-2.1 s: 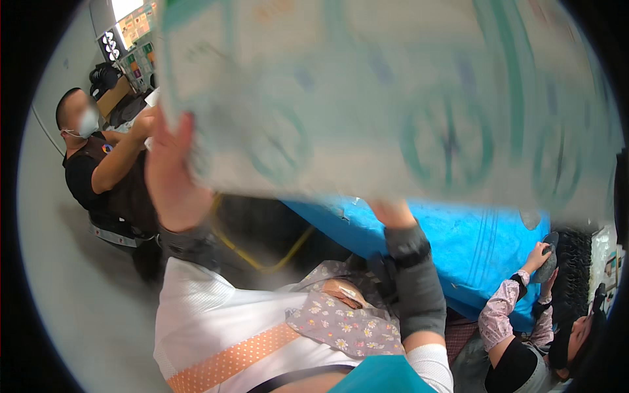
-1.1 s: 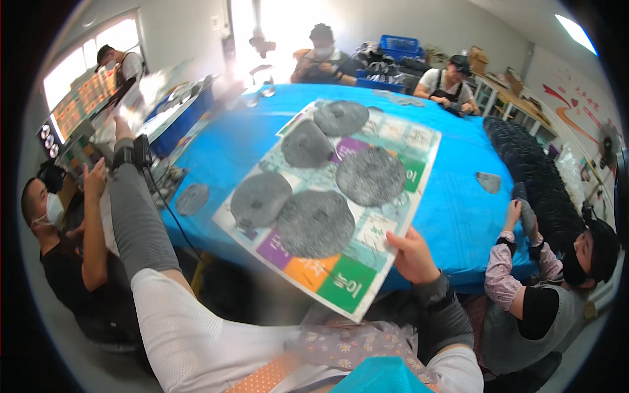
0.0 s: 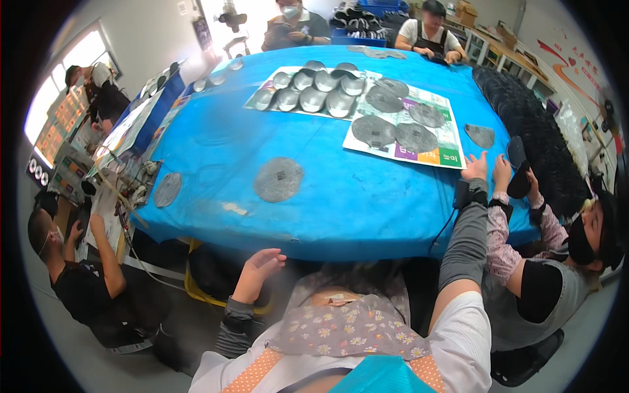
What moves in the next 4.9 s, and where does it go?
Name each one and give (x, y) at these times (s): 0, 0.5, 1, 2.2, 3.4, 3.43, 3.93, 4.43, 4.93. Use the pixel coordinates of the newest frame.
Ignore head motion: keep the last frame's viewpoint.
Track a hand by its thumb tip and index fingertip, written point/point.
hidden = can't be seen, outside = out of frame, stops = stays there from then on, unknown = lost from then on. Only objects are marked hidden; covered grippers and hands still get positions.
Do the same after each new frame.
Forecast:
gray oval fabric piece: (278, 179) (278, 179) (289, 197) (330, 241) (374, 203) (376, 203) (373, 206) (382, 206) (401, 214)
curved black shell piece with glossy gray inside: (339, 104) (339, 104) (339, 104) (339, 104) (339, 104) (339, 104) (335, 102) (291, 181) (304, 214)
left hand: (274, 258)/(279, 249) (279, 210)/(279, 199) (290, 216)/(288, 197) (333, 239)/(329, 215) (344, 118)/(319, 107) (344, 118)/(317, 106) (345, 110)/(317, 100) (291, 200)/(267, 170) (284, 193)/(293, 196)
right hand: (484, 147)/(467, 149) (402, 200)/(402, 193) (381, 212)/(380, 210) (345, 248)/(346, 225) (386, 208)/(391, 212) (386, 207)/(390, 212) (381, 212)/(385, 214) (389, 206)/(392, 212) (411, 218)/(403, 214)

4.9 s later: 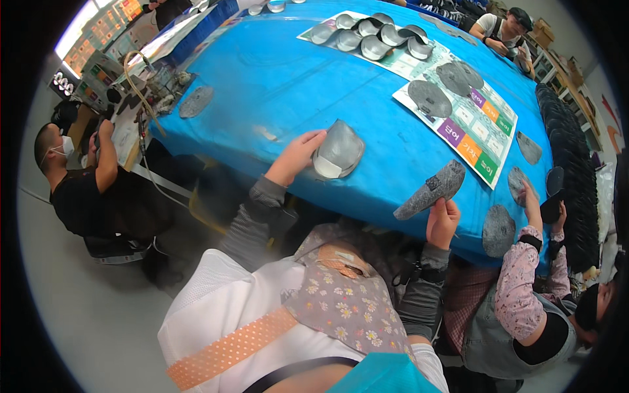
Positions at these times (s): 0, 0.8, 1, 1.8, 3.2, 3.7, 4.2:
gray oval fabric piece: (432, 191) (440, 221) (429, 218) (418, 220) (437, 227) (438, 237) hidden
curved black shell piece with glossy gray inside: (338, 149) (362, 158) (345, 157) (336, 162) (390, 218) (393, 229) (393, 233)
left hand: (320, 127)/(328, 135) (311, 135)/(373, 144) (299, 137)/(370, 146) (286, 146)/(353, 146) (380, 257)/(405, 184) (379, 264)/(409, 195) (383, 268)/(412, 198)
right hand: (441, 198)/(434, 191) (451, 230)/(443, 220) (440, 227)/(434, 215) (429, 228)/(425, 216) (422, 236)/(425, 228) (419, 238)/(421, 231) unknown

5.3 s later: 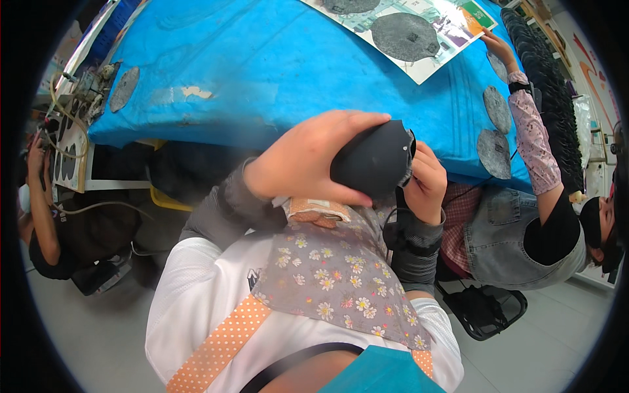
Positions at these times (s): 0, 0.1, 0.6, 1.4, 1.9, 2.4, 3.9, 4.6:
gray oval fabric piece: (409, 162) (394, 146) (340, 100) (340, 104) (347, 86) hidden (411, 133) (413, 142)
curved black shell piece with glossy gray inside: (372, 160) (364, 147) (354, 88) (352, 89) (342, 98) (370, 87) (446, 114) (437, 118)
left hand: (363, 195)/(387, 117) (357, 176)/(385, 101) (327, 117)/(340, 69) (329, 75)/(318, 74) (327, 63)/(319, 56) (330, 111)/(294, 67) (371, 136)/(376, 114) (382, 141)/(389, 134)
right hand: (399, 166)/(395, 156) (395, 155)/(393, 144) (367, 120)/(369, 113) (366, 125)/(368, 118) (359, 108)/(361, 102) (384, 100)/(379, 100) (444, 130)/(443, 115) (438, 136)/(423, 114)

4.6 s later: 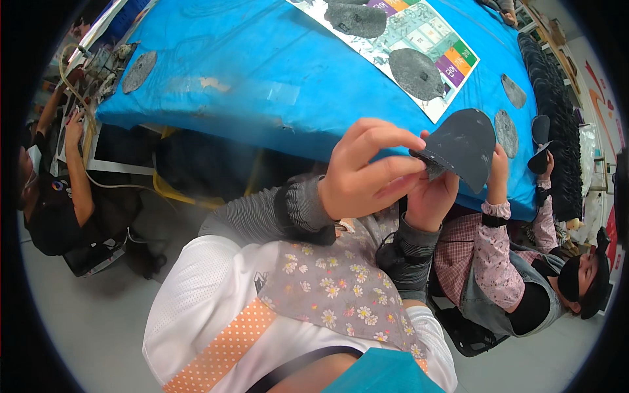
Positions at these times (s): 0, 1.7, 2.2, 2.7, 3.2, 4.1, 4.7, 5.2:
gray oval fabric piece: (433, 167) (387, 199) (380, 191) (364, 204) (343, 219) (332, 215) (379, 169) (429, 151)
curved black shell piece with glossy gray inside: (460, 145) (398, 170) (386, 169) (356, 194) (340, 216) (329, 219) (375, 137) (457, 132)
left hand: (406, 164)/(416, 160) (398, 185)/(408, 150) (390, 177)/(399, 156) (353, 237)/(384, 134) (343, 256)/(375, 170) (332, 253)/(358, 160) (343, 86)/(368, 96) (389, 159)/(389, 145)
right hand: (456, 161)/(444, 138) (420, 179)/(405, 171) (414, 173)/(398, 173) (379, 189)/(379, 183) (369, 231)/(371, 227) (360, 239)/(363, 233) (405, 166)/(401, 177) (462, 170)/(456, 147)

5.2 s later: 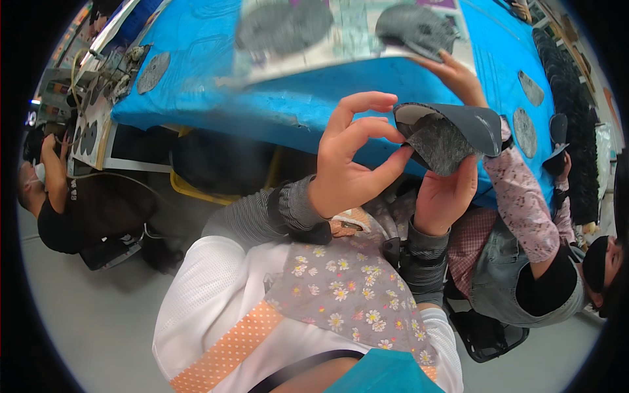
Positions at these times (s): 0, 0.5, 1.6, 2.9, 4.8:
gray oval fabric piece: (439, 142) (437, 141) (429, 152) hidden (372, 221)
curved black shell piece with glossy gray inside: (467, 123) (448, 125) (433, 131) (344, 92) (377, 200)
left hand: (398, 150)/(397, 134) (396, 132)/(395, 125) (392, 138)/(377, 137) (319, 107)/(332, 88) (362, 185)/(375, 180)
right hand: (473, 161)/(466, 139) (469, 153)/(447, 120) (453, 163)/(440, 133) (405, 205)/(392, 213) (393, 191)/(395, 187)

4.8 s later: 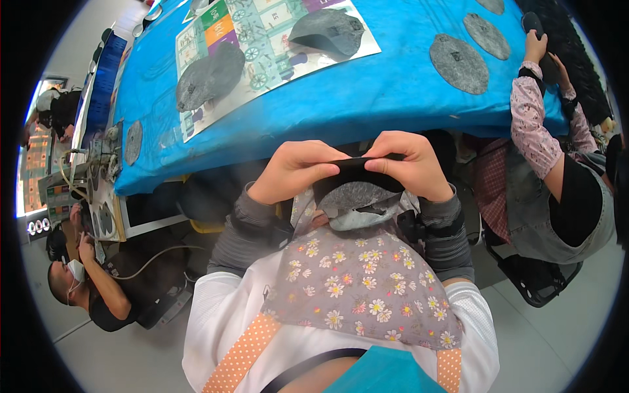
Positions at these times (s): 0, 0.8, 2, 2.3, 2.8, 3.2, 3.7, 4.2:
gray oval fabric piece: (359, 201) (346, 146) (352, 167) (353, 170) hidden hidden hidden hidden
curved black shell piece with glossy gray inside: (356, 179) (348, 141) (353, 198) (352, 197) (353, 185) (351, 182) (360, 171) (359, 180)
left hand: (336, 170)/(346, 159) (326, 128)/(306, 87) (328, 167)/(338, 154) (341, 164)/(342, 156) (329, 152)/(337, 157) (315, 144)/(317, 169) (337, 148)/(349, 140) (352, 172)/(345, 140)
right hand: (369, 164)/(369, 158) (374, 146)/(373, 135) (379, 163)/(369, 150) (368, 162)/(366, 150) (380, 142)/(373, 143) (382, 154)/(372, 171) (394, 151)/(405, 176) (379, 165)/(404, 175)

